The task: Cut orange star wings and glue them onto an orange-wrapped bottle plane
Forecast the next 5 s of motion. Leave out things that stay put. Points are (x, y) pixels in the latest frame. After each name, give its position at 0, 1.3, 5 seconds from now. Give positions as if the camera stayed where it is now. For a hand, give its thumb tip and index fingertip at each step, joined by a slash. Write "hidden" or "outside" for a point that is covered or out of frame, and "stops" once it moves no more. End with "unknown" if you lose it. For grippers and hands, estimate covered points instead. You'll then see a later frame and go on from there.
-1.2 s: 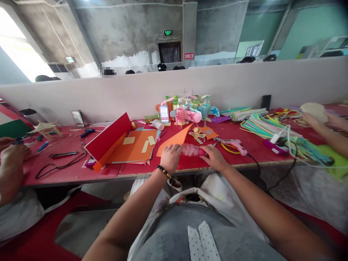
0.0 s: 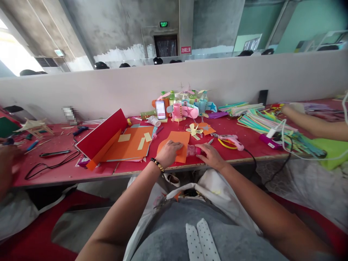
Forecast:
clear plastic bottle with pink cap: (189, 151) (185, 143) (182, 140)
orange paper sheet: (176, 145) (170, 140) (167, 137)
left hand: (176, 153)/(183, 145) (177, 151)/(179, 137) (176, 146)/(175, 140)
right hand: (197, 154)/(194, 146) (203, 150)/(204, 140) unknown

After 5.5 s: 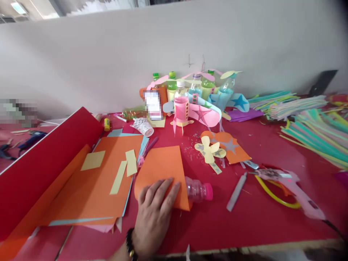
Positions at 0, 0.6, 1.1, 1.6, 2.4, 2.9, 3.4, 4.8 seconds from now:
clear plastic bottle with pink cap: (191, 190) (192, 189) (188, 179) (171, 159) (162, 152) (162, 150) (166, 147) (180, 169)
orange paper sheet: (163, 174) (162, 174) (164, 166) (187, 156) (171, 150) (180, 137) (175, 143) (182, 165)
left hand: (166, 200)/(178, 184) (164, 199)/(175, 181) (167, 191)/(176, 164) (166, 156)/(170, 145) (159, 153)/(163, 146) (165, 155)/(159, 143) (146, 147)/(150, 138) (165, 163)/(163, 153)

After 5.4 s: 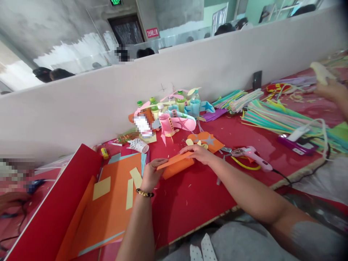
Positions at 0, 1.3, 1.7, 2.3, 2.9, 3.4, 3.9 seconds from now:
left hand: (167, 166)/(168, 162) (169, 164)/(168, 163) (167, 163)/(168, 160) (168, 165)/(170, 163) (173, 175)/(170, 163) stops

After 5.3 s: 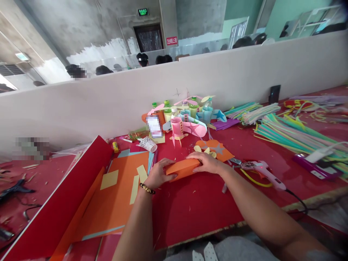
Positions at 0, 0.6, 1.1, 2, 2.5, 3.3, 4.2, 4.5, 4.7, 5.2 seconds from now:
clear plastic bottle with pink cap: (182, 170) (182, 169) (182, 170) (171, 163) (176, 166) (189, 193) (191, 195) stops
orange paper sheet: (183, 168) (182, 168) (182, 168) (174, 164) (177, 167) (189, 194) (193, 195) stops
pink hot glue gun: (265, 171) (265, 171) (265, 171) (265, 171) (265, 171) (265, 171) (265, 171) (265, 171) (267, 165) (232, 181)
left hand: (177, 175)/(177, 164) (177, 178)/(177, 162) (175, 174)/(174, 162) (172, 160)/(173, 156) (178, 163)/(178, 159) (190, 185)/(171, 167) (188, 182)/(190, 173) stops
right hand: (193, 172)/(186, 158) (193, 169)/(186, 158) (193, 173)/(185, 159) (180, 172)/(180, 169) (182, 169)/(185, 166) (191, 207)/(196, 177) (246, 193)/(241, 183) (270, 177)/(268, 174) (270, 178)/(269, 172) (230, 190)/(229, 185)

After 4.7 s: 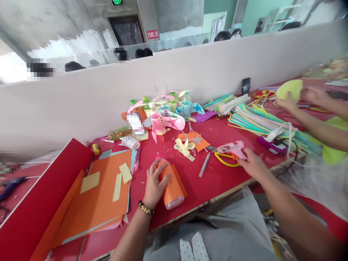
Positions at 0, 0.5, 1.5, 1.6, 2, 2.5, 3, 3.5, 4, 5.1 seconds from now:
pink hot glue gun: (233, 149) (201, 166) (184, 159) (185, 159) (185, 160) (184, 159) (187, 165) (190, 171) (195, 179) (193, 176)
right hand: (238, 160)/(237, 155) (201, 174)/(202, 170) (187, 166)/(184, 159) (187, 166)/(184, 159) (188, 167)/(185, 160) (187, 166)/(184, 159) (192, 172)/(187, 165) (196, 178)/(191, 171) (202, 186)/(196, 180) (200, 183)/(194, 177)

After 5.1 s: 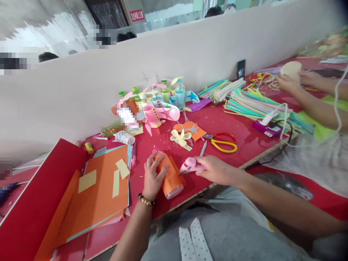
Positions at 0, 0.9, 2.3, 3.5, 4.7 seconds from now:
pink hot glue gun: (191, 165) (179, 150) (185, 161) (193, 171) (182, 155)
right hand: (198, 171)/(192, 166) (184, 156)/(181, 151) (193, 166)/(188, 162) (202, 176)/(193, 170) (188, 161)/(184, 157)

